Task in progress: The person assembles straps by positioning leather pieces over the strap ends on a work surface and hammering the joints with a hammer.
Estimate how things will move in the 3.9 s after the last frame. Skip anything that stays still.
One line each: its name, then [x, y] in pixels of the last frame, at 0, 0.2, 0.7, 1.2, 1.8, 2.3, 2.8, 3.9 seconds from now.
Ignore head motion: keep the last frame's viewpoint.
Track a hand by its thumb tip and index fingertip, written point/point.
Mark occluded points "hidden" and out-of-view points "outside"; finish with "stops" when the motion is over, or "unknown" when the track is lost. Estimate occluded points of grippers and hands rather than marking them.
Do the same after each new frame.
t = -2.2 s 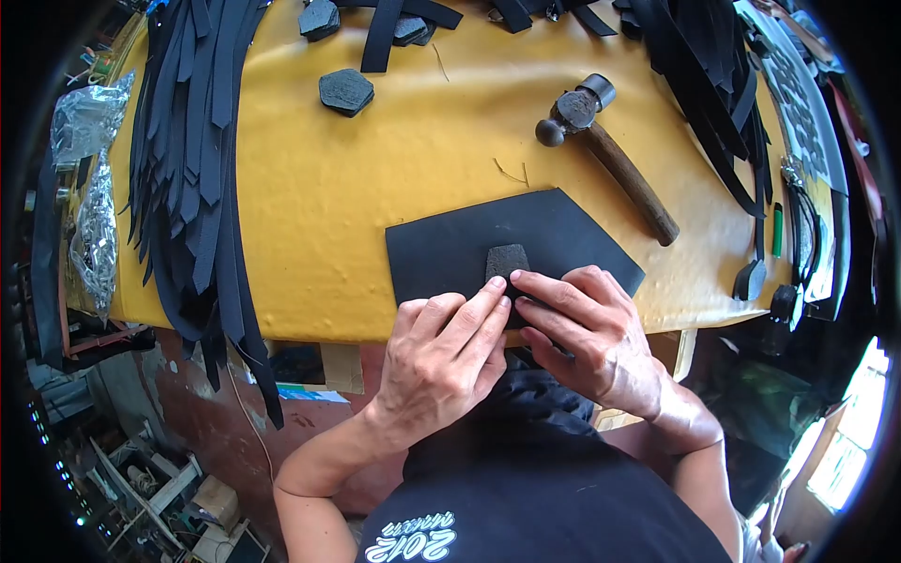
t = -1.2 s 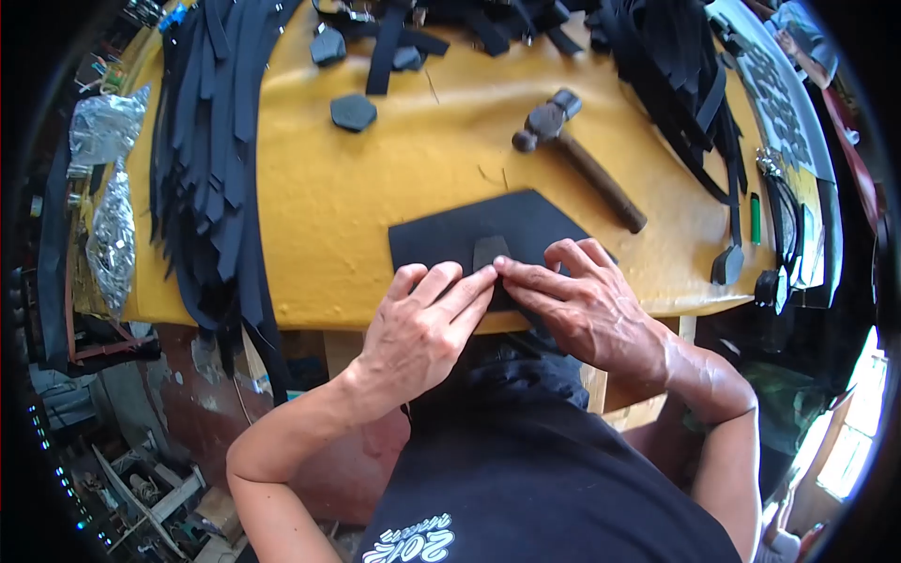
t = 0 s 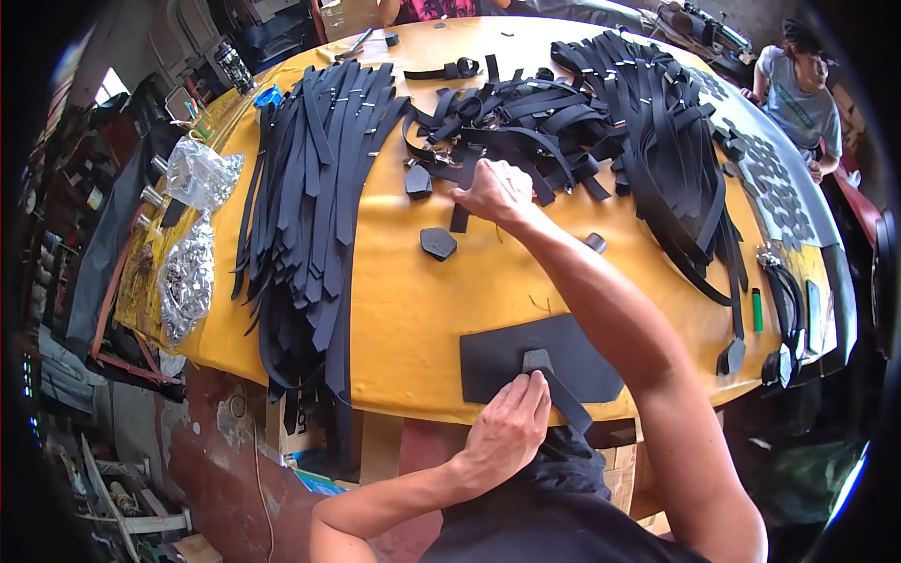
short black strap with metal clip: [465, 186] [465, 186] [466, 190] [466, 193] [508, 268] [536, 293] stops
right hand: [454, 194]/[482, 189] [464, 191]/[480, 190] [465, 205]/[478, 191] [454, 189]/[470, 185] [517, 297]/[521, 261] [538, 316]/[547, 314] [535, 325]/[551, 324] [540, 326]/[549, 327]

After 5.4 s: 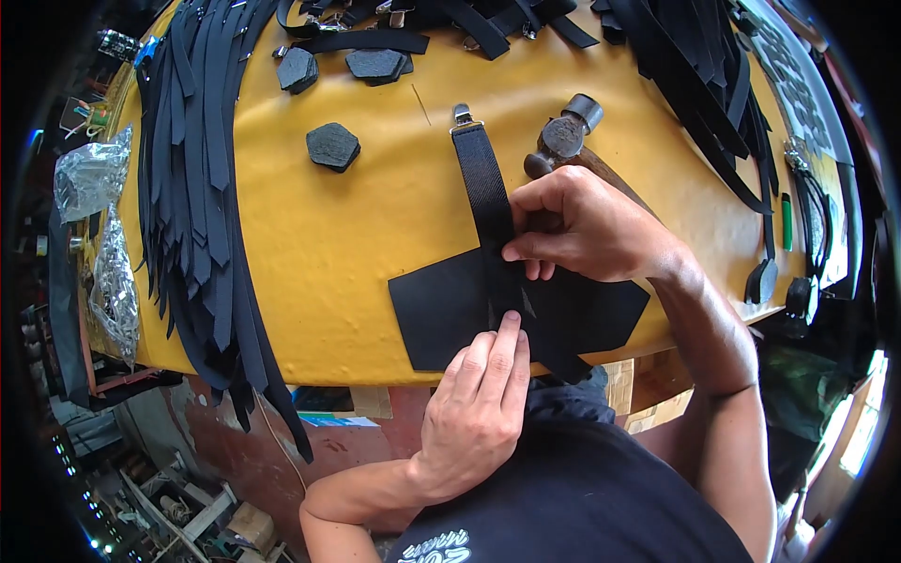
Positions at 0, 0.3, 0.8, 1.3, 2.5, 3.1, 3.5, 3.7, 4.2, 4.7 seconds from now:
ball-peen hammer with wooden handle: [588, 160] [588, 160] [588, 160] [588, 160] [595, 174] [572, 297] [559, 310] [562, 292] [552, 300] [658, 229]
right hand: [505, 253]/[524, 252] [505, 254]/[524, 254] [502, 254]/[526, 254] [504, 255]/[527, 254] [587, 225]/[618, 190] [600, 369]/[578, 326] [591, 362]/[560, 328] [593, 352]/[567, 309] [591, 351]/[562, 319] [670, 271]/[681, 239]

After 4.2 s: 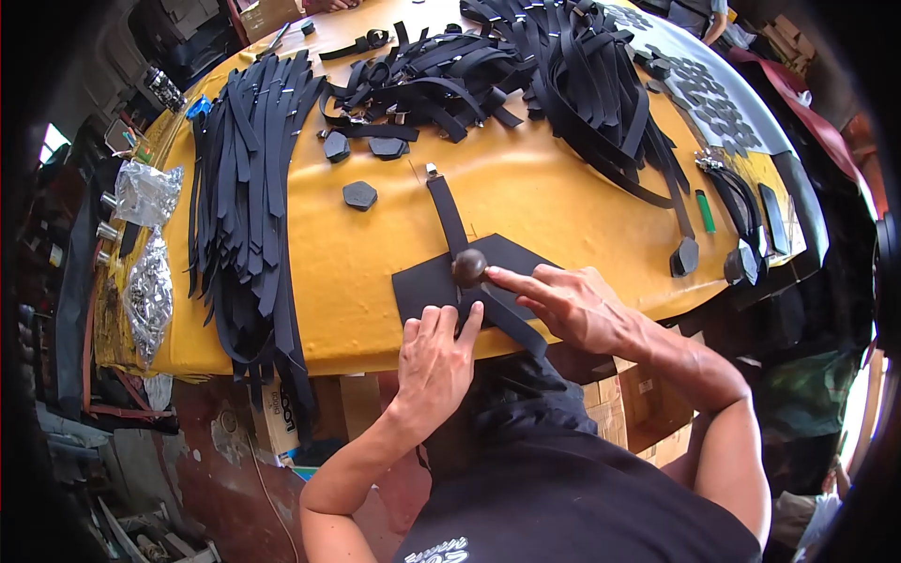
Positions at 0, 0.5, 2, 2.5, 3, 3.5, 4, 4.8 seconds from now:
ball-peen hammer with wooden handle: [501, 283] [580, 234] [581, 241] stops
stack of pentagonal leather patches: hidden hidden [552, 159] [508, 148] [514, 141] stops
single black leather patch: hidden hidden hidden hidden [513, 131] [484, 276] [478, 295] [475, 297]
left hand: [467, 339]/[475, 306] [472, 327]/[476, 307] [470, 319]/[476, 306] [471, 320]/[476, 305] [473, 320]/[476, 303] [470, 322]/[474, 307] stops
right hand: [528, 302]/[495, 266] [586, 254]/[584, 227] [538, 172]/[551, 138] [497, 155]/[503, 127] [499, 132]/[511, 132] [496, 281]/[491, 265] [496, 310]/[487, 277] [495, 308]/[488, 288]

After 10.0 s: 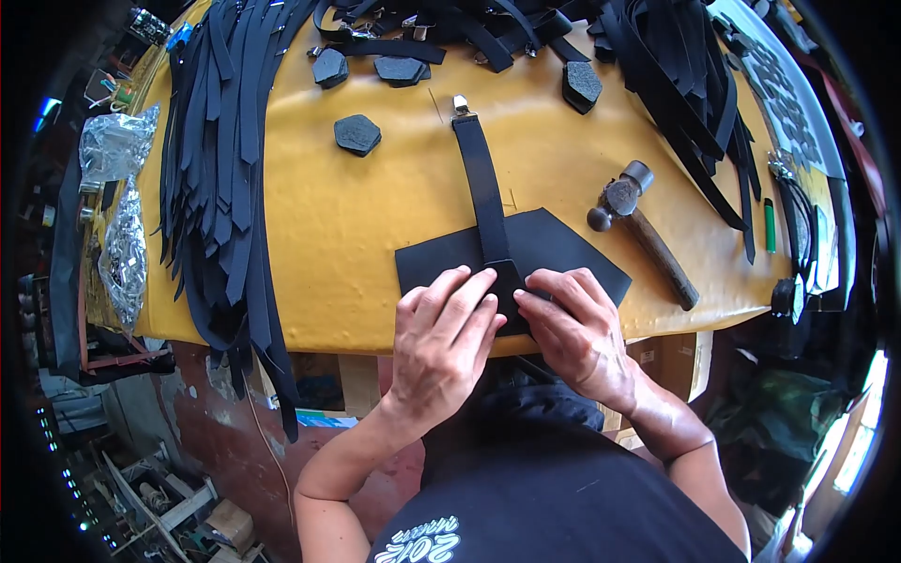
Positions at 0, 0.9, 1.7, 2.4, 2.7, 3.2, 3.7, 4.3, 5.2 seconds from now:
ball-peen hammer with wooden handle: [643, 231] [643, 231] [643, 231] [643, 231] [635, 241] [552, 291] [586, 292] [595, 305] [613, 310]
left hand: [497, 319]/[492, 298] [504, 314]/[503, 288] [500, 306]/[498, 294] [502, 304]/[494, 286] [504, 303]/[486, 299] [506, 304]/[485, 312] [504, 305]/[483, 314] [507, 303]/[485, 313] [499, 311]/[483, 312]
right hand: [536, 322]/[523, 293] [537, 321]/[529, 308] [536, 327]/[522, 282] [608, 293]/[620, 256] [641, 279]/[648, 238] [586, 334]/[561, 283] [594, 337]/[580, 288] [588, 350]/[587, 299] [595, 361]/[606, 308]

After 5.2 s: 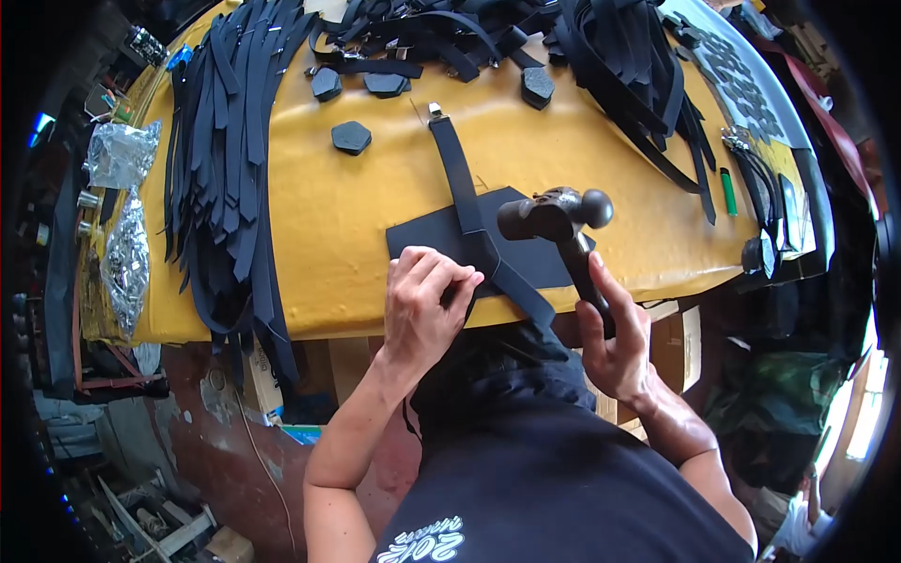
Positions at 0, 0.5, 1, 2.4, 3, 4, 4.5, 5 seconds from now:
ball-peen hammer with wooden handle: [574, 253] [528, 246] [504, 247] [522, 299] [522, 307] [529, 259] [482, 249] [477, 215]
left hand: [478, 275]/[464, 276] [478, 274]/[465, 278] [477, 275]/[464, 278] [471, 240]/[457, 233] [471, 239]/[458, 237] [515, 322]/[494, 278] [508, 319]/[487, 269] [508, 308]/[486, 271]
right hand: [569, 309]/[569, 254] [556, 296]/[538, 239] [555, 287]/[513, 240] [568, 325]/[532, 295] [569, 330]/[534, 305] [584, 294]/[547, 252] [560, 274]/[506, 234] [559, 250]/[499, 216]

